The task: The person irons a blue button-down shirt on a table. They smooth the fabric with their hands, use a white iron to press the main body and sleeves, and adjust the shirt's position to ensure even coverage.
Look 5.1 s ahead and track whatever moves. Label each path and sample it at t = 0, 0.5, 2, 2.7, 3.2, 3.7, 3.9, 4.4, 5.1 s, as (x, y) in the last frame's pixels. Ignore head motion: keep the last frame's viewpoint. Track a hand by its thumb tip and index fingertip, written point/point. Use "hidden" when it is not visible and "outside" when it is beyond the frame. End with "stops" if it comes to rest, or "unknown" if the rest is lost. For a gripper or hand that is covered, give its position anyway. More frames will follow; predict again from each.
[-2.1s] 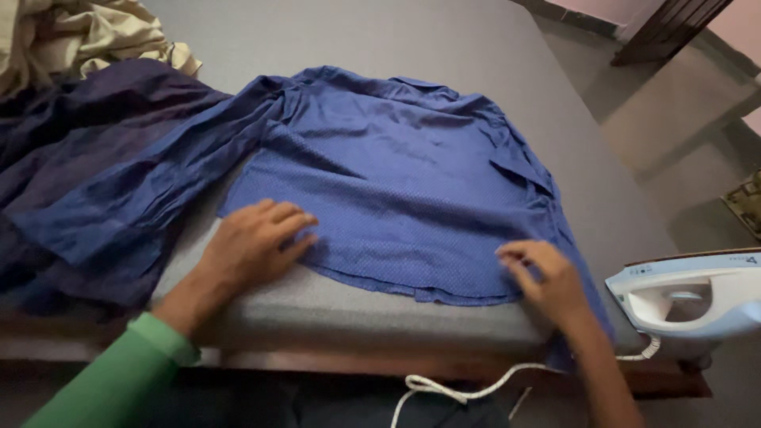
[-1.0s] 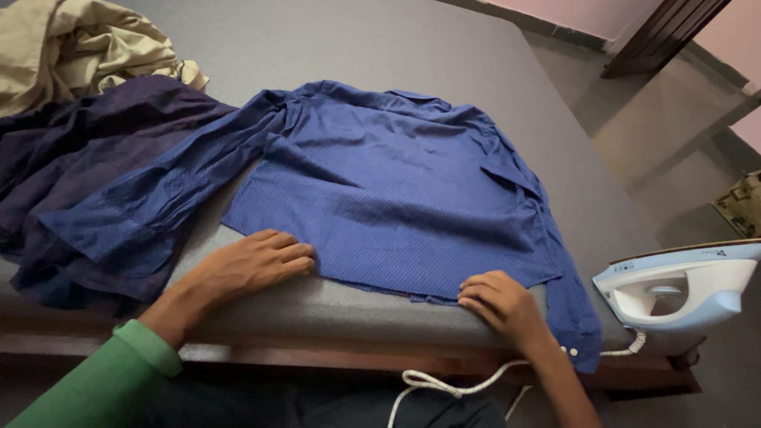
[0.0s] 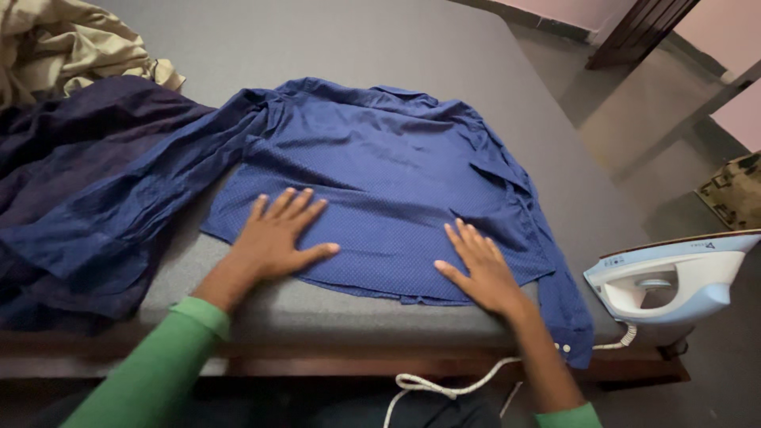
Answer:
white and light blue iron: (666, 279) (666, 279) (666, 279) (676, 271) (468, 266) (450, 271) (445, 276) (424, 272) (354, 253)
left hand: (333, 252)/(320, 198) (279, 233)/(256, 184) (380, 293)/(367, 229) (376, 296)/(363, 229) (378, 297)/(363, 229) (378, 298)/(362, 227) (362, 299)/(350, 230) (249, 218)/(266, 196) (230, 212)/(246, 191)
right hand: (439, 269)/(450, 226) (482, 268)/(504, 232) (696, 289)/(742, 280) (683, 276)/(721, 290) (458, 271)/(464, 239) (432, 278)/(447, 247) (428, 283)/(443, 251) (403, 280)/(415, 243) (321, 251)/(354, 222)

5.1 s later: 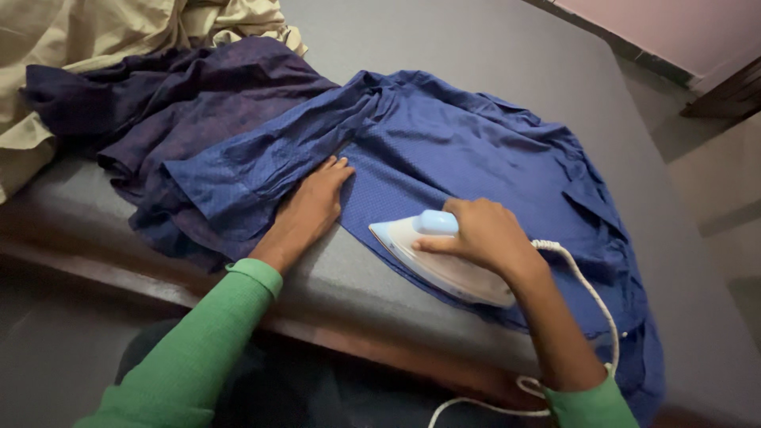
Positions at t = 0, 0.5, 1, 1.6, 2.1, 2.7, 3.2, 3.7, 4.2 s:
white and light blue iron: (442, 256) (419, 246) (394, 228) (392, 216) (438, 261) (440, 251) (426, 222) (457, 262) (489, 291)
left hand: (332, 184)/(350, 168) (327, 182)/(341, 161) (325, 185)/(338, 157) (334, 184)/(338, 162) (342, 187)/(342, 177) (373, 189)/(380, 170) (375, 188)/(378, 167) stops
right hand: (417, 246)/(449, 226) (391, 234)/(427, 215) (365, 208)/(405, 190) (360, 188)/(402, 175) (410, 236)/(449, 222) (418, 224)/(448, 200) (405, 192)/(438, 174) (433, 232)/(465, 211) (464, 258)/(494, 239)

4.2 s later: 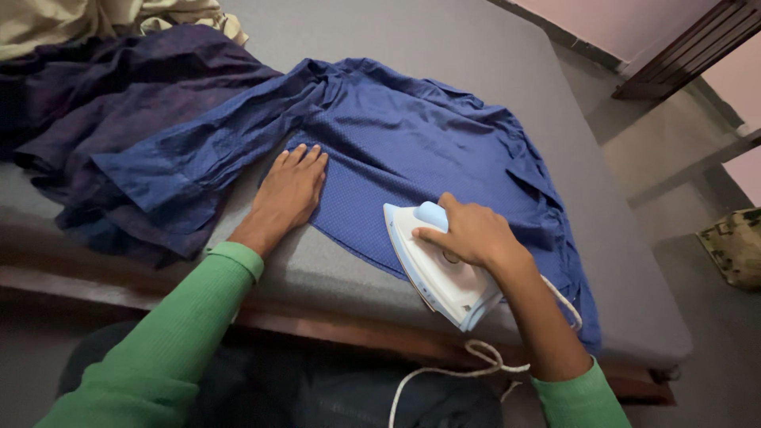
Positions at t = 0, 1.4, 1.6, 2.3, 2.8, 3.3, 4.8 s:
white and light blue iron: (442, 262) (477, 287) (502, 301) (500, 278) (509, 277) (550, 302) (511, 264)
left hand: (322, 176)/(323, 153) (317, 178)/(325, 153) (334, 188)/(348, 169) (433, 275)/(421, 201) (433, 275)/(418, 201) (431, 279)/(414, 200) (428, 280)/(394, 194)
right hand: (416, 232)/(444, 213) (456, 258)/(483, 244) (480, 271)/(508, 261) (484, 258)/(498, 242) (493, 258)/(504, 235) (533, 276)/(553, 256) (497, 244)/(511, 222)

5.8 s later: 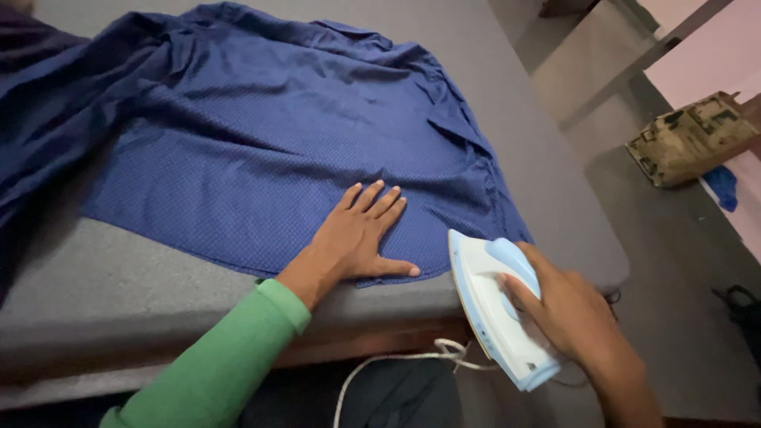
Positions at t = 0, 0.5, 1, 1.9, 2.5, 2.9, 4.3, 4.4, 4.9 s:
white and light blue iron: (504, 303) (510, 279) (465, 271) (465, 271) (464, 273) (482, 264) (499, 241) (501, 238) (483, 267)
right hand: (504, 277)/(515, 245) (507, 248)/(524, 219) (492, 212)/(483, 205) (476, 205)/(497, 186) (463, 252)/(463, 211) (481, 237)/(487, 200) (504, 207)/(520, 188) (503, 206)/(518, 183) (478, 237)/(487, 201)

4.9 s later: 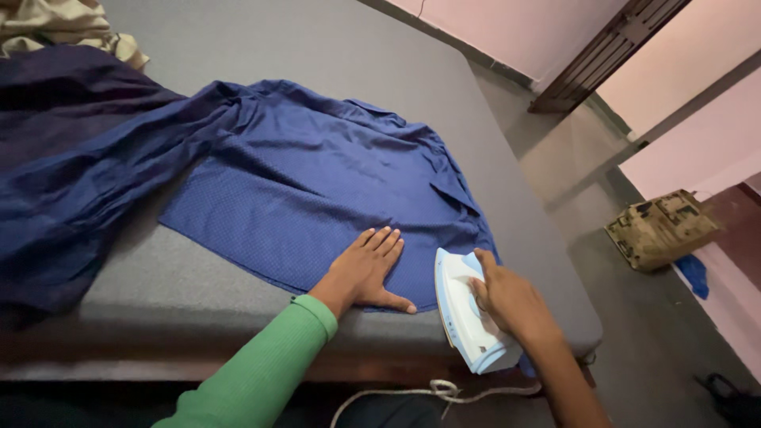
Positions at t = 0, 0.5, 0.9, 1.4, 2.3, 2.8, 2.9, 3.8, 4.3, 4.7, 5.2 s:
white and light blue iron: (476, 309) (473, 277) (480, 306) (420, 324) (298, 300) (347, 294) (359, 287) (247, 274) (290, 284) (361, 298) (436, 322)
left hand: (410, 314)/(398, 239) (409, 316)/(397, 241) (351, 276)/(358, 246) (190, 252)/(198, 232) (159, 240)/(171, 204) (175, 230)/(156, 205) (183, 234)/(156, 204) (166, 234)/(161, 203) (166, 235)/(161, 208) (167, 233)/(168, 210) (172, 231)/(175, 210)
right hand: (473, 280)/(481, 252) (475, 250)/(488, 231) (475, 289)/(482, 256) (421, 323)/(411, 282) (285, 286)/(294, 247) (343, 285)/(342, 240) (354, 282)/(356, 242) (234, 258)/(253, 222) (277, 270)/(287, 236) (359, 286)/(360, 247) (428, 307)/(433, 270)

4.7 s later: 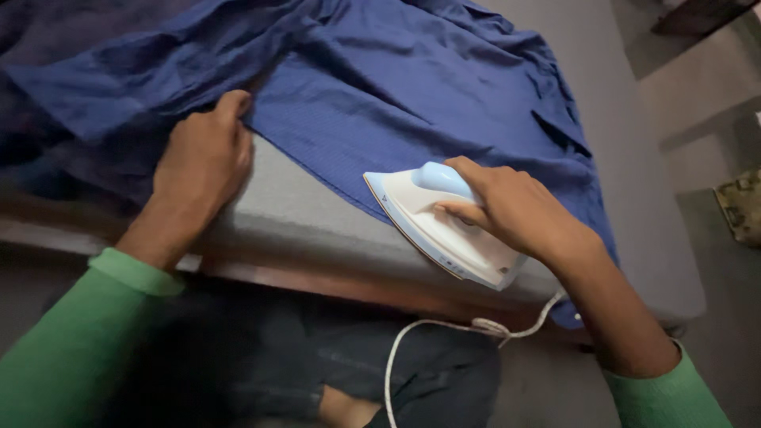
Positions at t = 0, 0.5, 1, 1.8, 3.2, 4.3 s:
blue button-down shirt: (422, 101) (432, 109) (432, 112) (441, 119) (429, 103) (426, 141)
white and light blue iron: (442, 224) (524, 262) (588, 304) (645, 269) (717, 268) (717, 268)
left hand: (243, 124)/(244, 99) (248, 122)/(250, 99) (251, 115)/(256, 92) (257, 128)/(267, 111) (290, 118)/(272, 89) (262, 157)/(243, 127)
right hand: (440, 210)/(445, 166) (515, 245)/(526, 205) (595, 285)/(620, 269) (659, 255)/(677, 247) (698, 302)/(731, 317) (565, 266)/(568, 265)

